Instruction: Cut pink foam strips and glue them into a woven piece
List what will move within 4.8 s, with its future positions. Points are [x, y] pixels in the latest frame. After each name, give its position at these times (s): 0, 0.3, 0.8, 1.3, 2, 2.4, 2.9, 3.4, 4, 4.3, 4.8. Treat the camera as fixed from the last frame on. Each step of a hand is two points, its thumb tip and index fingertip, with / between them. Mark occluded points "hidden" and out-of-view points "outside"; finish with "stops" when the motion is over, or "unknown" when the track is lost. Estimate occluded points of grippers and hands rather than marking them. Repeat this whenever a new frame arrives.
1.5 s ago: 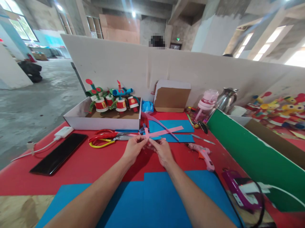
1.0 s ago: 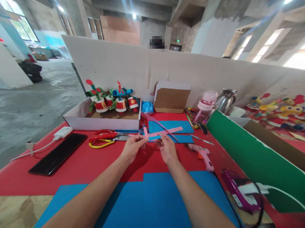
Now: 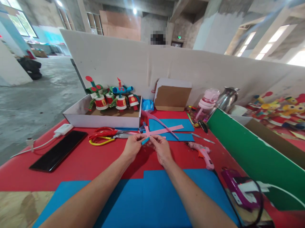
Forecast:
left hand: [152, 137]/[149, 139] [151, 138]/[150, 138] [151, 138]/[148, 138] [151, 139]/[148, 140] [151, 139]/[148, 141] [150, 136]/[146, 140] [150, 137]/[147, 136] [146, 131]/[144, 138] [151, 137]/[148, 139] stops

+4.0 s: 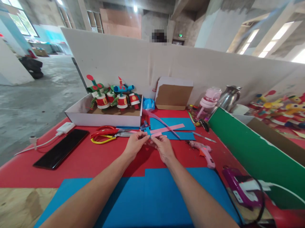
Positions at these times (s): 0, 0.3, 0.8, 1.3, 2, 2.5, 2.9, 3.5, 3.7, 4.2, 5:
left hand: [152, 136]/[149, 138] [151, 134]/[147, 138] [151, 135]/[148, 138] [151, 136]/[146, 140] [154, 137]/[151, 138] [153, 136]/[150, 138] [153, 137]/[150, 139] [153, 138]/[150, 141] [154, 138]/[151, 141] [155, 140]/[154, 135] [152, 137]/[148, 139]

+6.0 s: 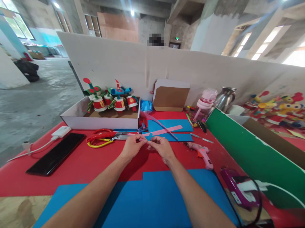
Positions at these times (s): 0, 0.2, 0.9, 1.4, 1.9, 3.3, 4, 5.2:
right hand: [146, 141]/[149, 142] [147, 138]/[151, 141] [147, 138]/[149, 140] [148, 138]/[149, 140] [158, 132]/[159, 135] [149, 138]/[150, 138] [150, 136]/[149, 138] [147, 139]/[148, 141]

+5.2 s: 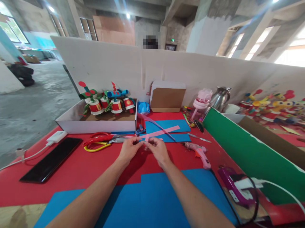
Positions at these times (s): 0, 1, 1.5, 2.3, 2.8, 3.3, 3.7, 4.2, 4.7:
left hand: [146, 141]/[143, 145] [146, 138]/[142, 143] [147, 140]/[143, 144] [143, 134]/[141, 140] [147, 140]/[142, 144] [146, 140]/[142, 143] [142, 135]/[141, 140] [147, 140]/[145, 141] [148, 140]/[144, 144]

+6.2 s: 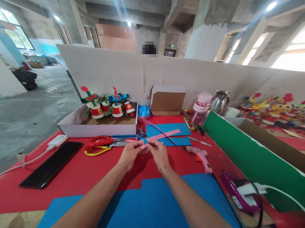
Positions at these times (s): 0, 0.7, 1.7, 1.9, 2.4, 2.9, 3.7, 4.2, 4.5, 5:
left hand: [149, 145]/[147, 145] [148, 145]/[146, 148] [148, 143]/[147, 145] [147, 144]/[146, 147] [145, 140]/[143, 145] [149, 143]/[146, 147] [148, 145]/[145, 148] [147, 146]/[146, 147] [148, 143]/[147, 146] [149, 144]/[145, 148]

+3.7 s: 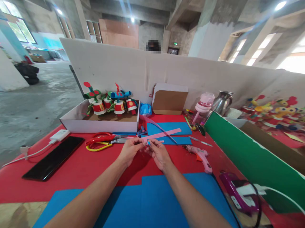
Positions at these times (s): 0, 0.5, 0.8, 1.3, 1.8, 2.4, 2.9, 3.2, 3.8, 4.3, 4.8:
left hand: [149, 143]/[146, 146] [147, 144]/[147, 145] [149, 141]/[148, 144] [150, 142]/[146, 146] [150, 142]/[146, 146] [149, 142]/[146, 147] [149, 142]/[145, 147] [149, 143]/[144, 147] [145, 136]/[144, 140] [147, 141]/[145, 143] [146, 143]/[146, 143]

